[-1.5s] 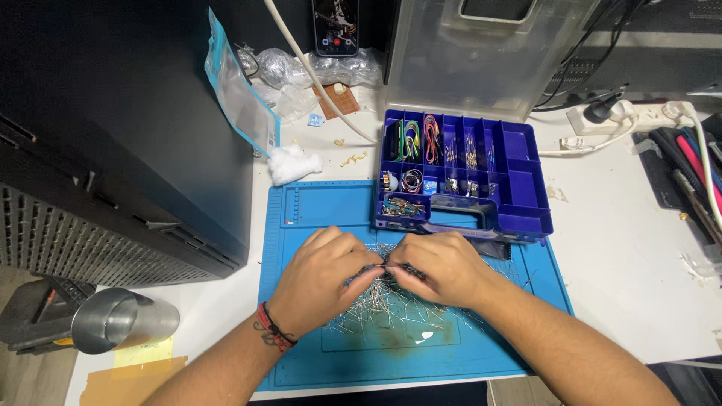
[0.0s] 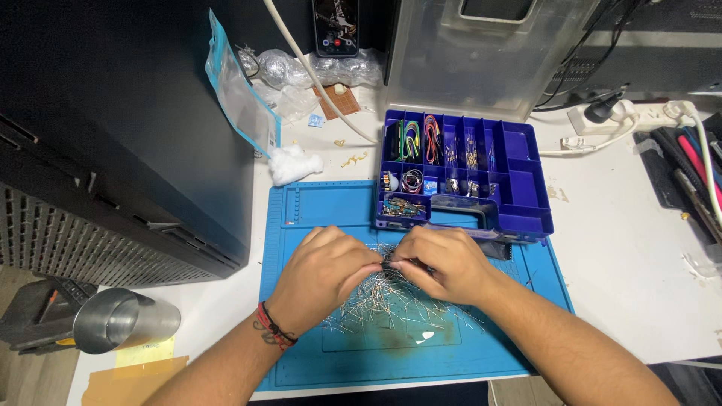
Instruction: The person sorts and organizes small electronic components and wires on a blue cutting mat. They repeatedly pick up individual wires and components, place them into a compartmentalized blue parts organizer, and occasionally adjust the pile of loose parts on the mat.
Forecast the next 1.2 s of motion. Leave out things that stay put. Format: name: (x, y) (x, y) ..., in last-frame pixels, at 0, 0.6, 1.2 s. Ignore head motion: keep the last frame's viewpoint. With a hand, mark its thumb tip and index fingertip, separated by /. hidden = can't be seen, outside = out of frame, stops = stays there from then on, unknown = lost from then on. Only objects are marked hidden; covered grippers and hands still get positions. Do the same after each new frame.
small electronic component with wire leads: (386, 263) (387, 264) (420, 223)
left hand: (377, 266)/(380, 262) (376, 266)/(382, 263) (365, 253)/(366, 241)
right hand: (395, 262)/(397, 262) (394, 263)/(394, 262) (425, 224)/(425, 226)

